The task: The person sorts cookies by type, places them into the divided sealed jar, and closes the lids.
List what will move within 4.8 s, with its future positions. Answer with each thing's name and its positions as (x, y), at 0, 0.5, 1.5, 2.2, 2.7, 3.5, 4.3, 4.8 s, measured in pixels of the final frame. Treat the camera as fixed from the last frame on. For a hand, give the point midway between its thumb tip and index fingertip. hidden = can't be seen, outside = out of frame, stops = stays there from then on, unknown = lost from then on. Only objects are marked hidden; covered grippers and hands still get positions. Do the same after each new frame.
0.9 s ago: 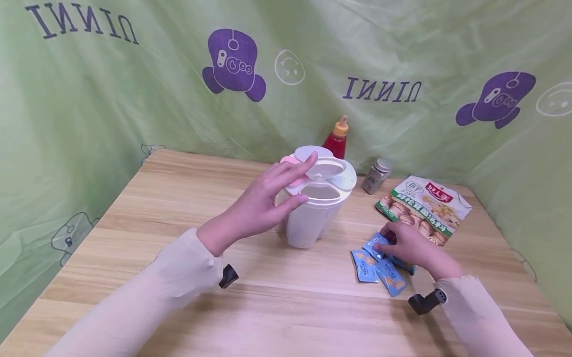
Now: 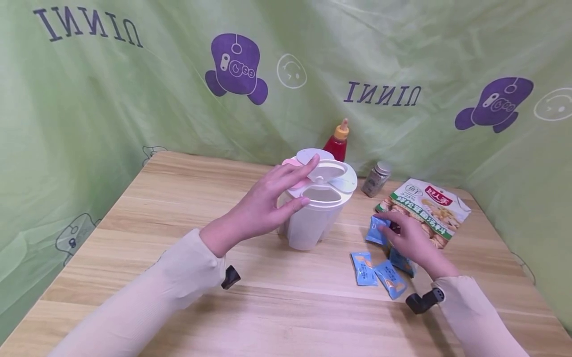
blue cookie packet: (379, 231) (389, 196) (335, 189) (323, 198) (315, 203) (306, 219) (302, 243) (302, 243)
right hand: (378, 222) (394, 188) (344, 184) (327, 199) (324, 202) (326, 202) (359, 205) (379, 233)

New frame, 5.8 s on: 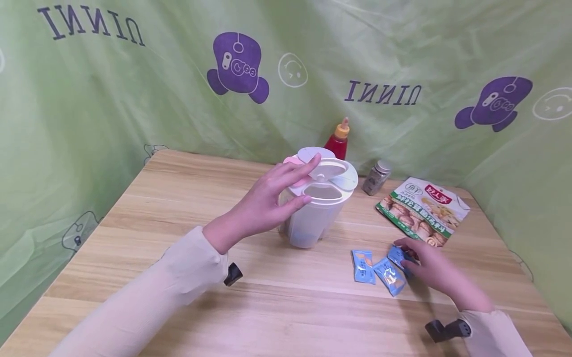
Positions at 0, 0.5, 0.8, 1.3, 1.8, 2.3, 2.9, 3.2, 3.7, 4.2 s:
blue cookie packet: (400, 257) (402, 257) (403, 256) (405, 241) (391, 202) (364, 180) (328, 186) (326, 191) (322, 202) (305, 233)
right hand: (398, 256) (400, 252) (399, 253) (406, 236) (399, 199) (378, 178) (343, 184) (341, 190) (337, 196) (338, 197)

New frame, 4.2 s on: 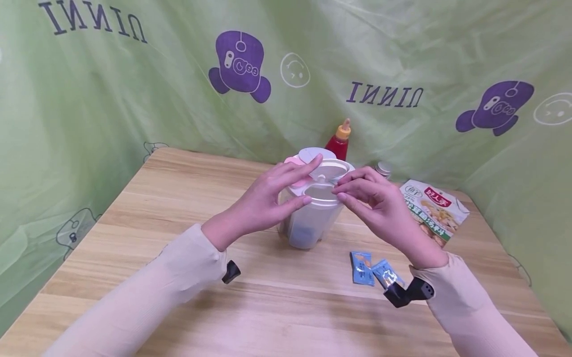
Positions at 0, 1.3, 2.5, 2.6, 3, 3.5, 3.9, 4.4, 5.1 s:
blue cookie packet: (387, 276) (390, 278) (393, 252) (393, 240) (390, 204) (366, 180) (336, 179) (324, 193) (312, 218)
right hand: (339, 198) (383, 274) (394, 247) (395, 237) (400, 203) (379, 181) (345, 181) (335, 197) (333, 201)

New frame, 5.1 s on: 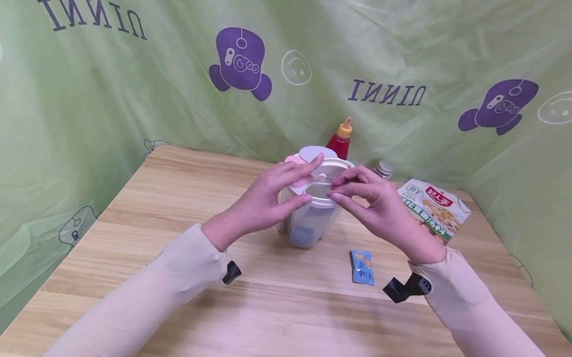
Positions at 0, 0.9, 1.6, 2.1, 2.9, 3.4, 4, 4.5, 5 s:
blue cookie packet: (362, 267) (362, 267) (362, 267) (362, 267) (363, 263) (361, 257) (378, 209) (375, 178) (347, 174)
right hand: (334, 201) (373, 187) (370, 237) (362, 261) (364, 260) (364, 251) (384, 206) (388, 173) (363, 174)

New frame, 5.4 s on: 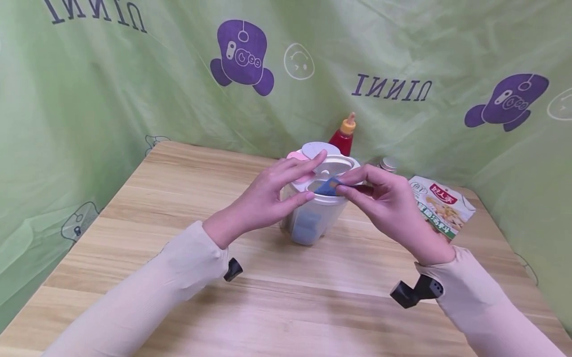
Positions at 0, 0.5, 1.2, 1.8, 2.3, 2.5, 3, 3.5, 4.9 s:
pale yellow jar lid flap: (332, 167) (332, 167) (332, 167) (332, 167) (331, 167) (331, 168) (332, 170) (329, 178) (326, 189)
left hand: (320, 175) (320, 175) (319, 176) (319, 176) (323, 172) (323, 168) (321, 171) (319, 182) (317, 191)
right hand: (341, 190) (334, 197) (335, 197) (360, 161) (347, 163) (346, 165) (347, 170) (345, 183) (343, 200)

